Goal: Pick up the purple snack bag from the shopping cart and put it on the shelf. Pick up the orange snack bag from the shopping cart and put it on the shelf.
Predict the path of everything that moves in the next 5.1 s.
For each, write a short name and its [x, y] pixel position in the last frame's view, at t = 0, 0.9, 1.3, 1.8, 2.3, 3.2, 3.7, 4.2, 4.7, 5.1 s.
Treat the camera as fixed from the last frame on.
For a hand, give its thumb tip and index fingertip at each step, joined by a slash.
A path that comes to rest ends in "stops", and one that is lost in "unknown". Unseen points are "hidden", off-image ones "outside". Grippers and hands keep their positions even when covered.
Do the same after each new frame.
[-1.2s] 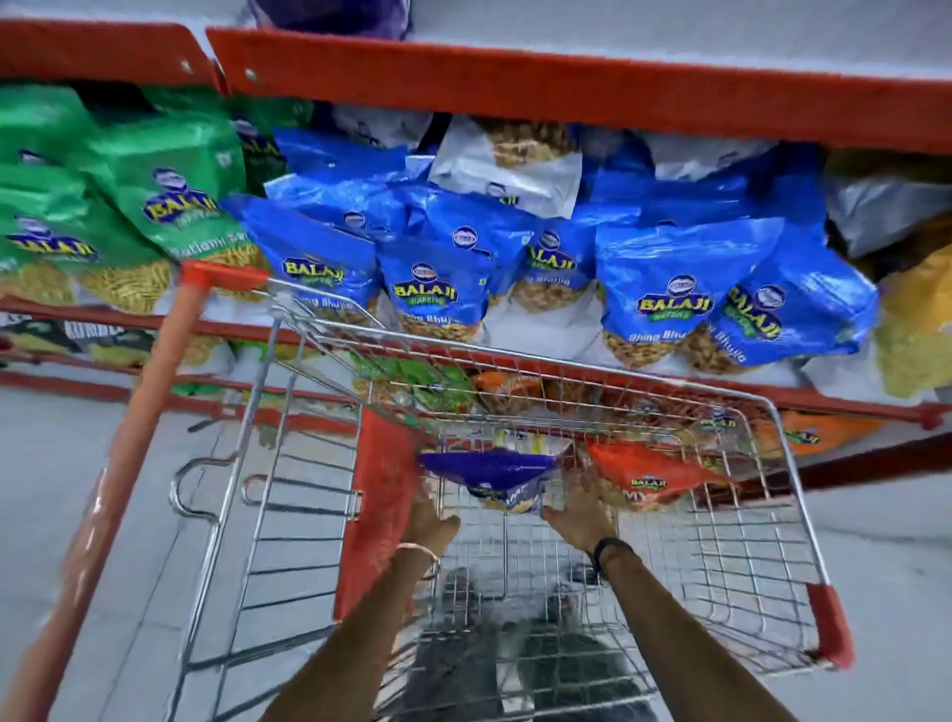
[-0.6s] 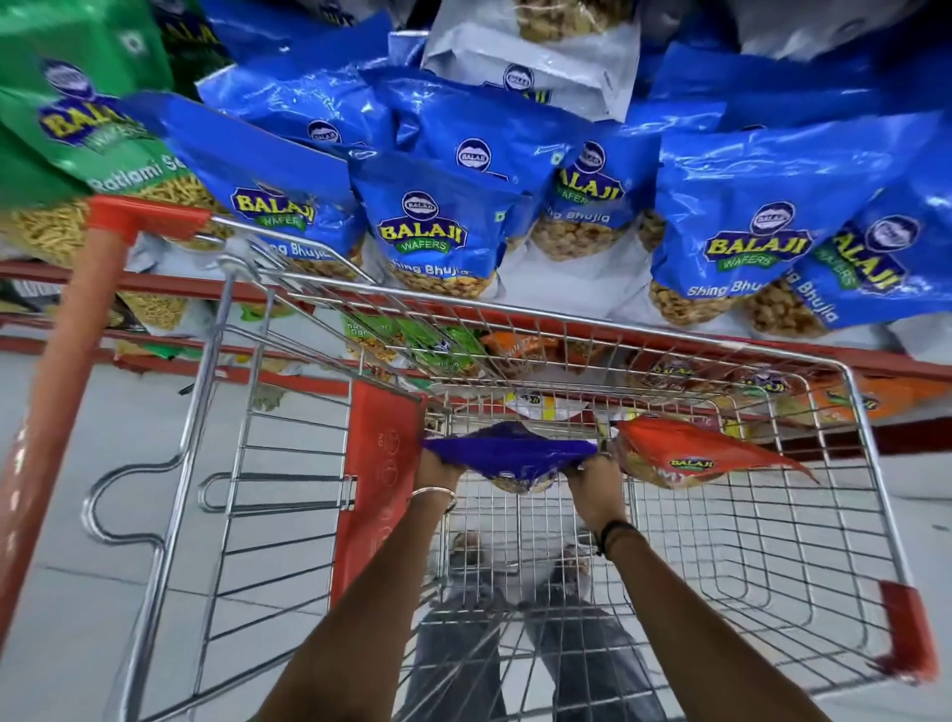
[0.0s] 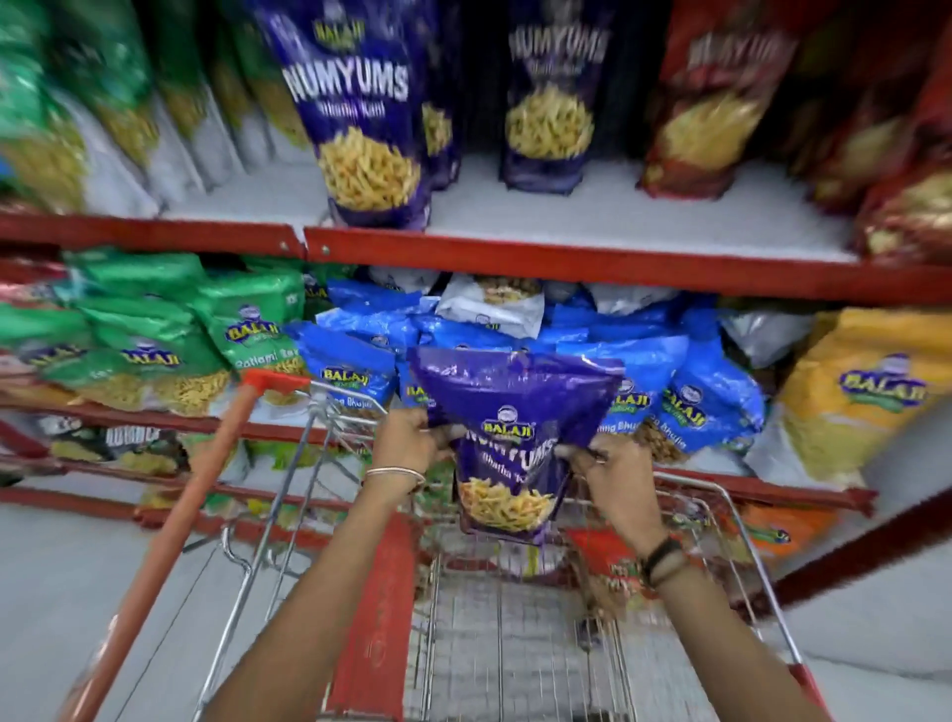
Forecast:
purple Numyums snack bag: [510, 441] [558, 105] [549, 106] [547, 98] [540, 115] [530, 118] stops
orange Numyums snack bag: [613, 566] [613, 566] [613, 566] hidden hidden hidden [627, 567] [641, 511] [779, 217] [803, 86]
left hand: [456, 436]/[456, 423] [499, 102]/[505, 97] [497, 83]/[497, 84] [474, 103]/[491, 93] [444, 132]/[477, 117] [578, 567]/[564, 525] [590, 576]/[575, 571] [599, 504]/[601, 508] [688, 240]/[697, 238] [730, 105]/[743, 104]
right hand: [560, 450]/[563, 461] [605, 103]/[636, 127] [596, 90]/[608, 123] [617, 96]/[595, 134] [629, 126]/[578, 170] [657, 629]/[667, 644] [666, 587]/[665, 568] [680, 531]/[684, 538] [848, 244]/[845, 254] [871, 86]/[877, 94]

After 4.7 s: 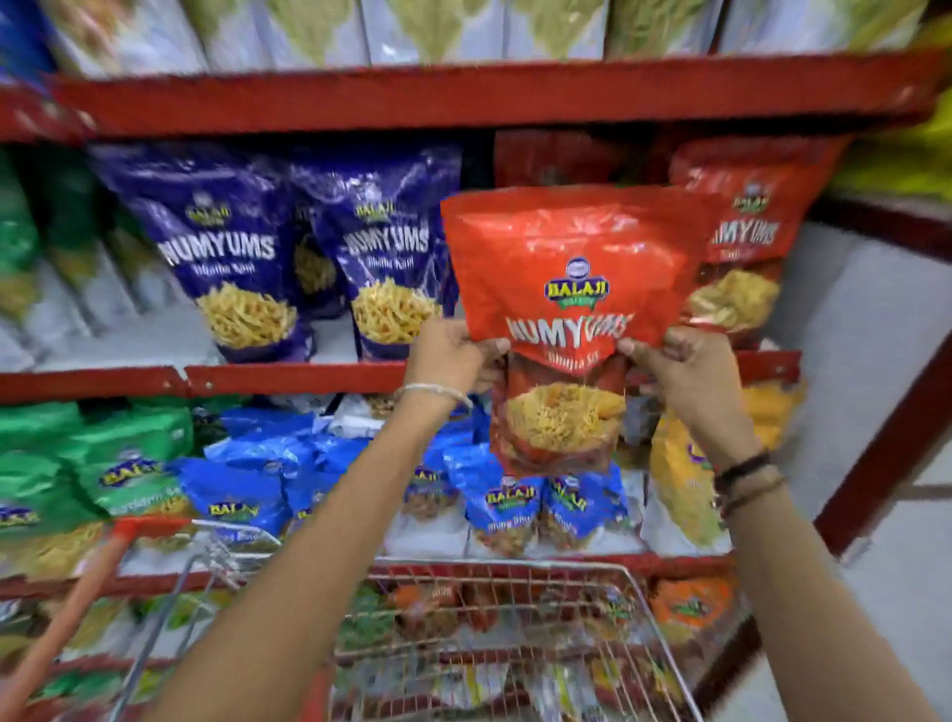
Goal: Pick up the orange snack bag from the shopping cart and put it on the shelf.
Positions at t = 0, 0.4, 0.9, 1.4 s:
orange Numyums snack bag: [568, 325] [571, 234] [552, 239] [553, 237]
left hand: [506, 347]/[505, 348] [523, 242]/[529, 242] [519, 228]/[520, 233] [515, 252]/[516, 244]
right hand: [619, 342]/[619, 350] [618, 225]/[617, 233] [592, 239]/[587, 246] [624, 238]/[593, 293]

